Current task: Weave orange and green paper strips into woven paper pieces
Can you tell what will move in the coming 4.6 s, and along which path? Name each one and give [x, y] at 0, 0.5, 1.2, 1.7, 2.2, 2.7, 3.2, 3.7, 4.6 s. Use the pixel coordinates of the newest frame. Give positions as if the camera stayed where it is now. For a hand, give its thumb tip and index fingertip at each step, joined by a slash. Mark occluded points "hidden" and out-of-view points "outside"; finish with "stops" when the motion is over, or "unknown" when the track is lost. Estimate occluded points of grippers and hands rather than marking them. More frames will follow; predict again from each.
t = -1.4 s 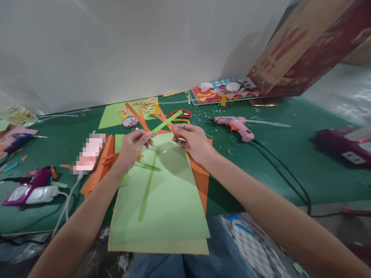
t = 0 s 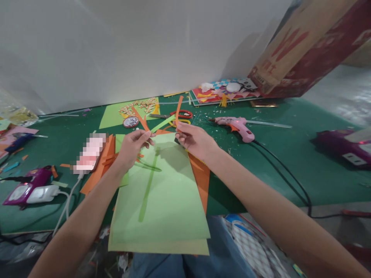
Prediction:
woven orange and green paper strips: [150, 130] [150, 130] [151, 131] [155, 135] [158, 138] [158, 138] [160, 143] [162, 148] [161, 154]
single orange paper strip: [177, 113] [178, 114] [175, 111] [177, 125] [179, 125] [172, 130] [169, 137] [172, 137] [170, 140]
left hand: [154, 131]/[152, 138] [154, 131]/[152, 139] [154, 132]/[151, 141] [159, 136]/[157, 143] [161, 140]/[158, 148] [161, 141]/[158, 150] [163, 144]/[160, 153] [165, 149]/[160, 157] [164, 156]/[157, 160]
right hand: [175, 126]/[178, 125] [179, 124]/[180, 119] [178, 125]/[178, 119] [169, 133]/[172, 133] [170, 138]/[170, 137] [168, 139]/[171, 145] [163, 139]/[170, 146] [166, 142]/[168, 144] [164, 142]/[170, 146]

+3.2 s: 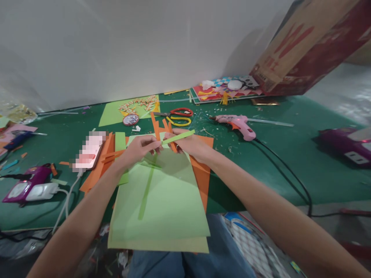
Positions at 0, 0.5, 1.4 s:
woven orange and green paper strips: [161, 141] [162, 146] [162, 152]
left hand: [163, 142]/[160, 151] [165, 147]/[160, 155] [164, 154]/[157, 158]

